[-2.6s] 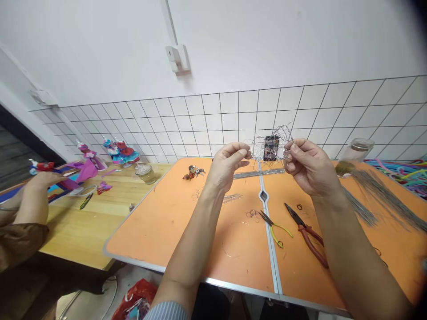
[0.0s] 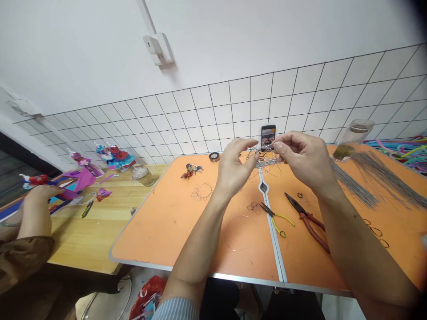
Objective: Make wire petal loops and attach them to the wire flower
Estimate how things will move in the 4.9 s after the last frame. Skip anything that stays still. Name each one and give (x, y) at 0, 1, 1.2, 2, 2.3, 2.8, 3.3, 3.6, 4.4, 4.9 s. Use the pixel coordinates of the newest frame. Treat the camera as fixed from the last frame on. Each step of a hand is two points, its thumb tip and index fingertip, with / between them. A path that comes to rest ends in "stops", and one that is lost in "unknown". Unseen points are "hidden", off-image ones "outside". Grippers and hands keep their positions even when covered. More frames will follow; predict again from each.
silver wire flower with petal loops: (263, 156) (263, 162) (263, 165) (260, 161) (261, 164) (261, 159) (263, 161) (261, 163) (260, 162) (262, 165)
left hand: (259, 153)/(261, 146) (258, 152)/(257, 155) (261, 152)/(258, 157) (255, 146)/(251, 149) (260, 150)/(256, 157) (253, 147)/(249, 153) (257, 151)/(255, 150) (257, 149)/(255, 150) (258, 145)/(257, 151) (261, 146)/(260, 152)
right hand: (273, 145)/(272, 147) (270, 146)/(271, 150) (268, 147)/(268, 153) (266, 148)/(270, 155) (265, 145)/(267, 154) (268, 145)/(272, 153) (271, 144)/(270, 146) (269, 152)/(268, 142) (271, 155)/(262, 153) (267, 150)/(263, 153)

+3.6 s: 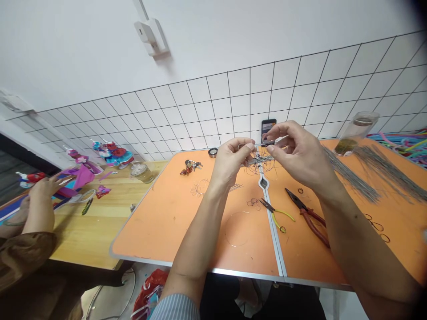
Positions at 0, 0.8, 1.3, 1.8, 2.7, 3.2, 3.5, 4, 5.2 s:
left hand: (256, 143)/(254, 144) (257, 140)/(257, 146) (261, 140)/(259, 147) (263, 143)/(255, 147) (255, 136)/(250, 142) (254, 135)/(250, 142) (253, 135)/(249, 141) (252, 138)/(248, 137) (253, 135)/(253, 135)
right hand: (269, 147)/(268, 136) (271, 149)/(261, 147) (267, 145)/(263, 148) (267, 141)/(263, 145) (270, 142)/(268, 142) (271, 143)/(265, 145) (272, 141)/(269, 141) stops

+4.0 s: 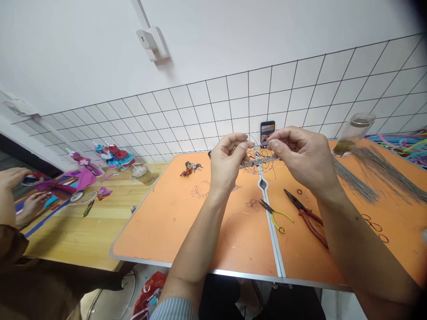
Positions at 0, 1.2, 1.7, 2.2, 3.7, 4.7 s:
left hand: (250, 140)/(246, 139) (250, 136)/(250, 137) (249, 140)/(250, 136) (253, 141)/(253, 137) (255, 152)/(258, 144) (253, 150)/(249, 148)

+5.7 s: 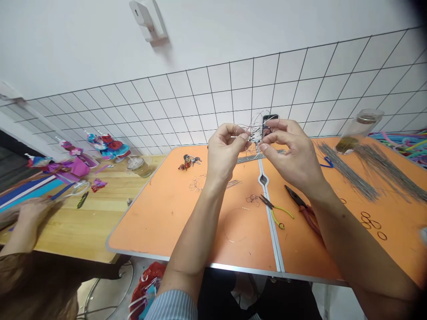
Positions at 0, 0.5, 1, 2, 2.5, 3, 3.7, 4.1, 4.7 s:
silver wire flower with petal loops: (256, 134) (249, 131) (243, 124) (253, 125) (258, 124) (260, 127) (257, 131) (254, 132) (253, 127)
left hand: (251, 133)/(242, 135) (240, 126)/(229, 130) (237, 121)/(225, 128) (245, 127)/(234, 130) (248, 130)/(239, 133) (251, 131)/(241, 133) (246, 136)/(236, 136) (243, 136)/(235, 136) (242, 133)/(233, 134)
right hand: (263, 145)/(261, 146) (264, 145)/(259, 144) (261, 146)/(255, 147) (261, 135)/(265, 135) (269, 135)/(272, 132) (274, 130)/(274, 130) (269, 137)/(266, 136) (269, 134)/(261, 136) (269, 136)/(267, 131)

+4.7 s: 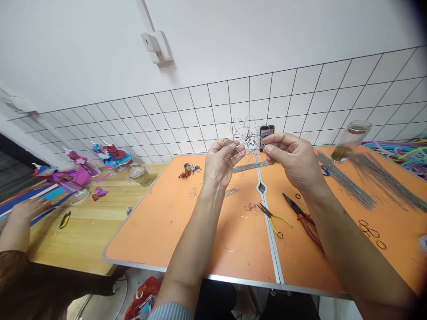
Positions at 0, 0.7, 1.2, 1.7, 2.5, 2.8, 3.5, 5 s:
silver wire flower with petal loops: (249, 139) (249, 136) (255, 141) (252, 147) (247, 154) (245, 150) (245, 153) (257, 161)
left hand: (238, 143)/(230, 145) (239, 142)/(230, 143) (248, 144)/(239, 146) (245, 141)/(238, 137) (243, 143)/(240, 147) (239, 140)/(237, 143) (240, 138)/(237, 144) (254, 144)/(252, 151)
right hand: (263, 147)/(262, 142) (259, 149)/(259, 142) (265, 143)/(265, 143) (263, 149)/(264, 149) (258, 151)/(259, 152) (256, 146)/(258, 149) (255, 144)/(258, 147) (260, 142)/(262, 145)

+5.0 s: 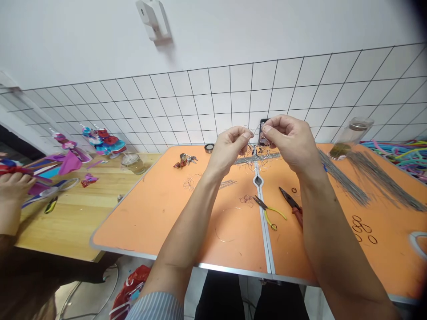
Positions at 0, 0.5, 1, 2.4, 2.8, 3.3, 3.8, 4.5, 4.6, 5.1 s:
silver wire flower with petal loops: (256, 149) (255, 149) (254, 149) (250, 147) (249, 146) (248, 145) (251, 144) (253, 143) (253, 143) (255, 147)
left hand: (255, 131)/(252, 138) (253, 133)/(250, 139) (252, 131)/(249, 137) (246, 132)/(246, 137) (245, 131)/(245, 136) (247, 131)/(245, 136) (249, 128)/(245, 133) (250, 121)/(245, 133) (249, 121)/(245, 133) (251, 122)/(243, 135)
right hand: (261, 129)/(263, 133) (257, 129)/(259, 133) (253, 140)/(255, 135) (258, 139)/(257, 132) (258, 137)/(257, 132) (256, 143)/(254, 143) (260, 132)/(262, 131) (263, 129)/(266, 129) stops

